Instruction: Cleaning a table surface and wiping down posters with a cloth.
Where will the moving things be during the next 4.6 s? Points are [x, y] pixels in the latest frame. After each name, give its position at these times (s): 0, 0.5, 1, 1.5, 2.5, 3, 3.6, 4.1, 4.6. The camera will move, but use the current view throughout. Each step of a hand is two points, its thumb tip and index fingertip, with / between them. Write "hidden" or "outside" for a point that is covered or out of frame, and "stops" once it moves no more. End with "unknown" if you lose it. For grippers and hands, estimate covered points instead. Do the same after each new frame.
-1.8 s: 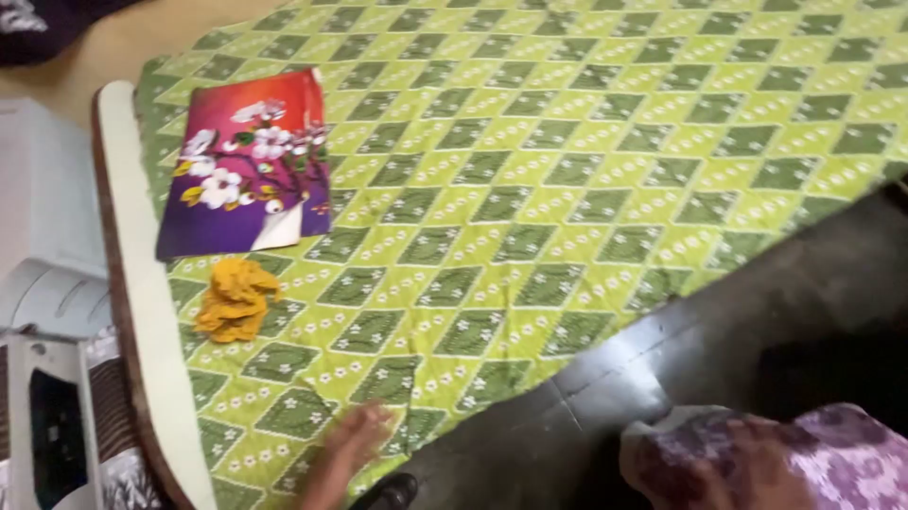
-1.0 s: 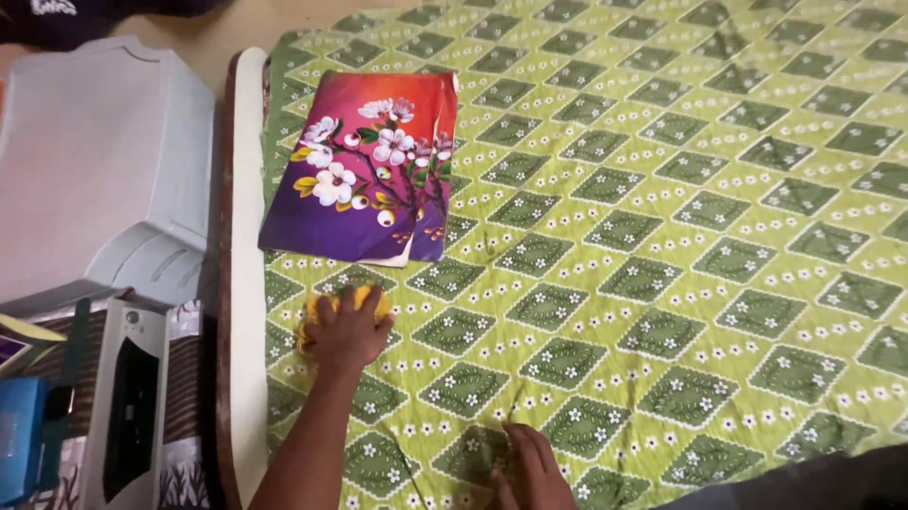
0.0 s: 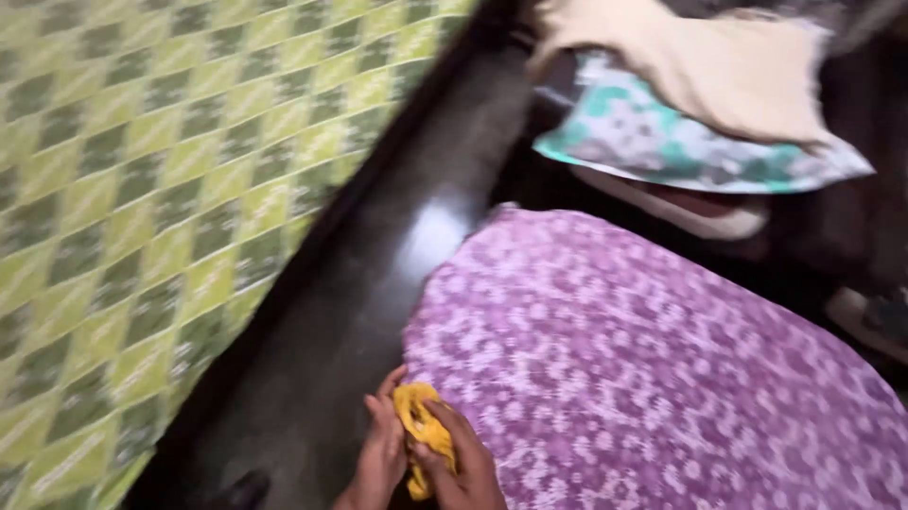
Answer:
yellow cloth: [423, 432] outside outside outside outside outside outside outside outside
left hand: [364, 398]/[409, 370] [479, 407]/[486, 380] [509, 472]/[517, 432] [519, 476]/[522, 430] outside/[658, 500] outside/[669, 486] outside/[665, 489] outside/[664, 461] [720, 480]/[721, 432]
right hand: [424, 447]/[429, 403] [541, 464]/[561, 433] outside outside outside outside outside outside outside

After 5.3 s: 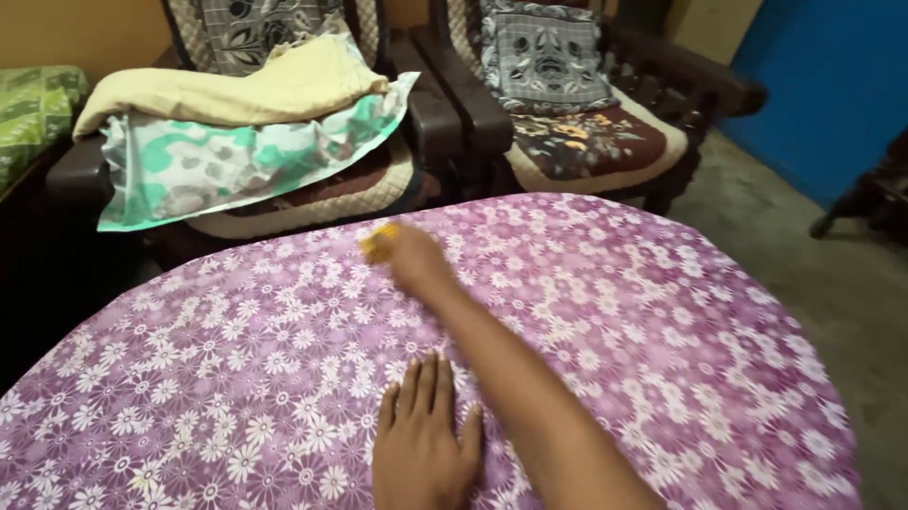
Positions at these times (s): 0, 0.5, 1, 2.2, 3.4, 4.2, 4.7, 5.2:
yellow cloth: [379, 242] [757, 260] [623, 174] [815, 382] [303, 315] [538, 225] [193, 282] [483, 198]
left hand: [473, 405]/[436, 351] [477, 414]/[441, 357] [478, 413]/[443, 358] [475, 413]/[437, 360] [490, 419]/[458, 368] [210, 386]/[176, 355] [201, 380]/[157, 357] [160, 373]/[118, 353]
right hand: [386, 250]/[375, 242] [762, 265]/[767, 260] [631, 188]/[627, 167] [804, 391]/[821, 371] [312, 329]/[299, 287] [537, 239]/[539, 228] [207, 301]/[197, 284] [474, 217]/[477, 213]

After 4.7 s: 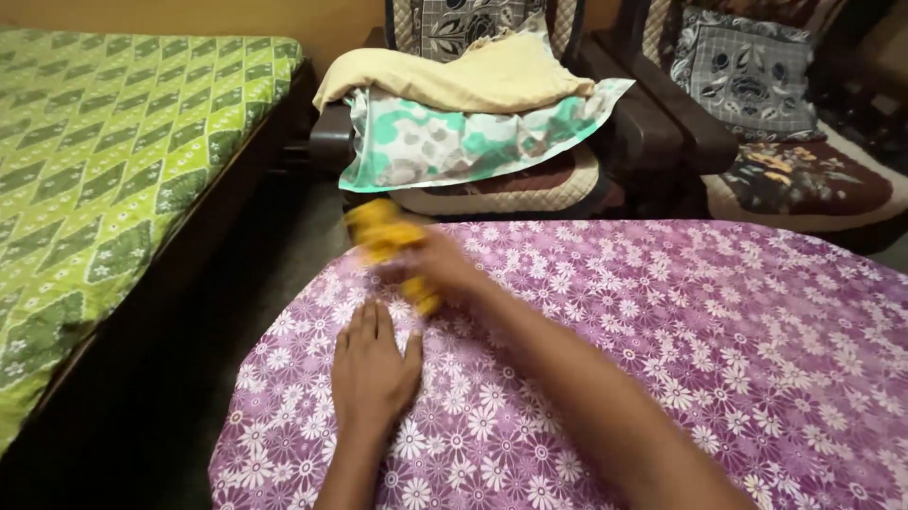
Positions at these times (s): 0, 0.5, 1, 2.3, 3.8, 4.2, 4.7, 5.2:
yellow cloth: [386, 241] [656, 210] [355, 301] [514, 233] [604, 464] [605, 459] [596, 469] [430, 275]
left hand: [414, 327]/[375, 299] [396, 312]/[352, 287] [333, 341]/[284, 297] [225, 351]/[296, 339] [267, 455]/[248, 431] [265, 456]/[256, 430] [259, 465]/[257, 436] [258, 465]/[254, 438]
right hand: [395, 260]/[387, 243] [642, 228]/[645, 223] [361, 311]/[344, 276] [475, 246]/[476, 228] [589, 476]/[601, 443] [626, 480]/[630, 437] [610, 477]/[594, 417] [433, 282]/[428, 260]

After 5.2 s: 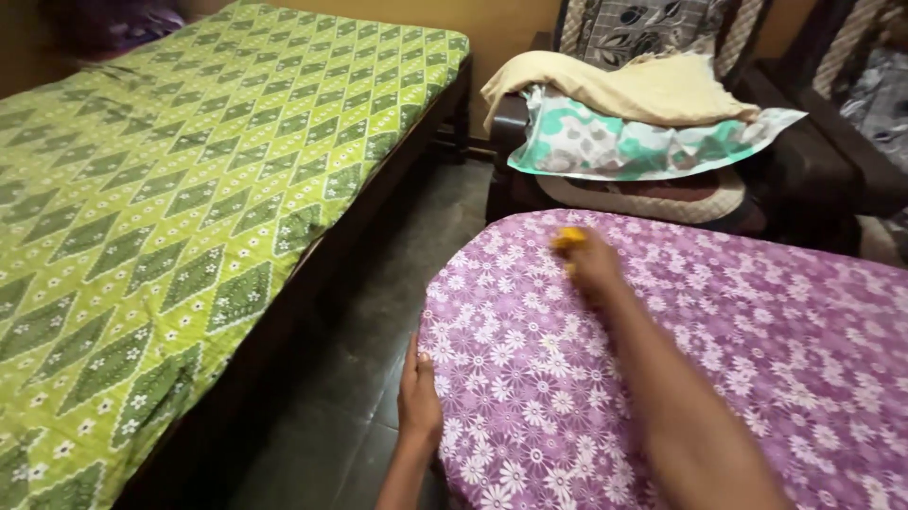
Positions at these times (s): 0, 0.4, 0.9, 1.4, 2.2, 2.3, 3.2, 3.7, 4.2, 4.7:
yellow cloth: [569, 242] [481, 491] [550, 253] [676, 414] [745, 443] [901, 370] outside outside outside [820, 436]
left hand: [422, 353]/[412, 336] [373, 360]/[416, 332] [385, 353]/[411, 333] [407, 355]/[407, 332] [416, 353]/[409, 330] [417, 353]/[410, 330] [426, 352]/[424, 327] [427, 358]/[414, 334] [537, 405]/[506, 367] [521, 406]/[508, 367]
right hand: [571, 248]/[569, 230] [470, 472]/[459, 478] [539, 263]/[542, 243] [685, 425]/[680, 363] [791, 399]/[777, 336] outside outside outside outside [795, 485]/[822, 473]

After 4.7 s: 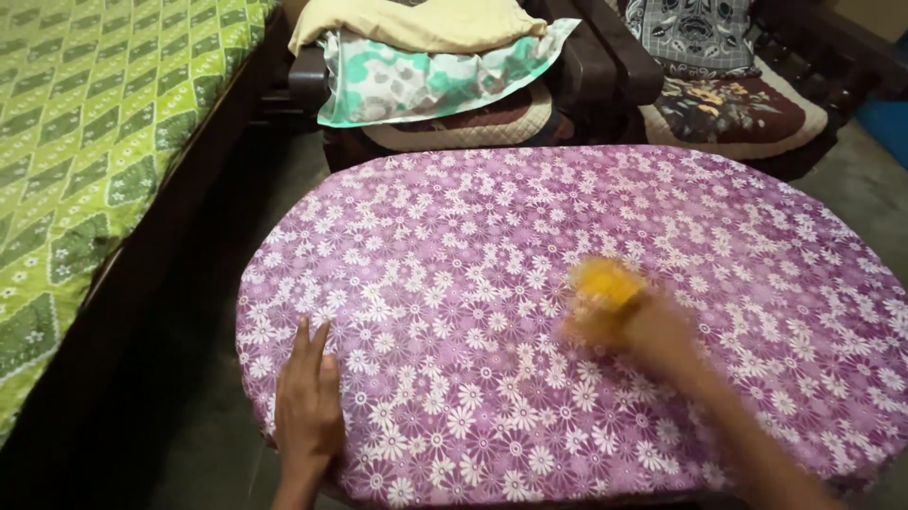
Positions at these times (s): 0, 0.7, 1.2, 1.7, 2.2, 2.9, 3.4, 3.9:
yellow cloth: [603, 297] [365, 467] [725, 261] outside [643, 370] [758, 291] outside outside
left hand: [325, 358]/[321, 326] [326, 357]/[295, 307] [342, 361]/[304, 311] [334, 358]/[305, 317] [377, 366]/[356, 324] [375, 365]/[345, 322] [344, 365]/[322, 325] [391, 403]/[349, 354]
right hand: [589, 343]/[611, 326] [395, 435]/[375, 397] [708, 271]/[710, 268] outside/[451, 489] [651, 398]/[650, 369] [761, 292]/[761, 277] outside [601, 486]/[576, 477]

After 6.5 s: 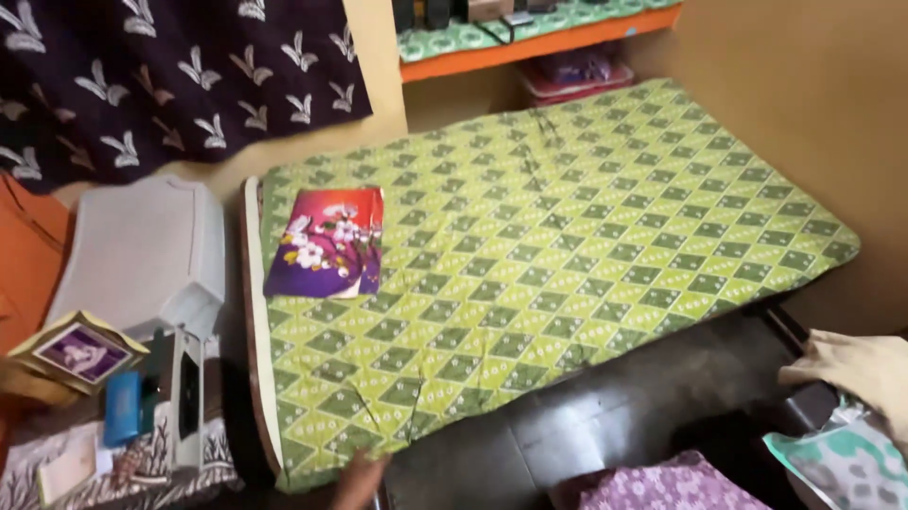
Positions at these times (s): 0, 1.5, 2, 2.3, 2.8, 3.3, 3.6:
purple and red floral posters: [328, 242] [336, 218] [562, 219] [803, 373] outside outside outside
left hand: [387, 438]/[376, 437] [315, 256]/[309, 246] [554, 225]/[555, 218] [803, 353]/[813, 351] outside outside outside

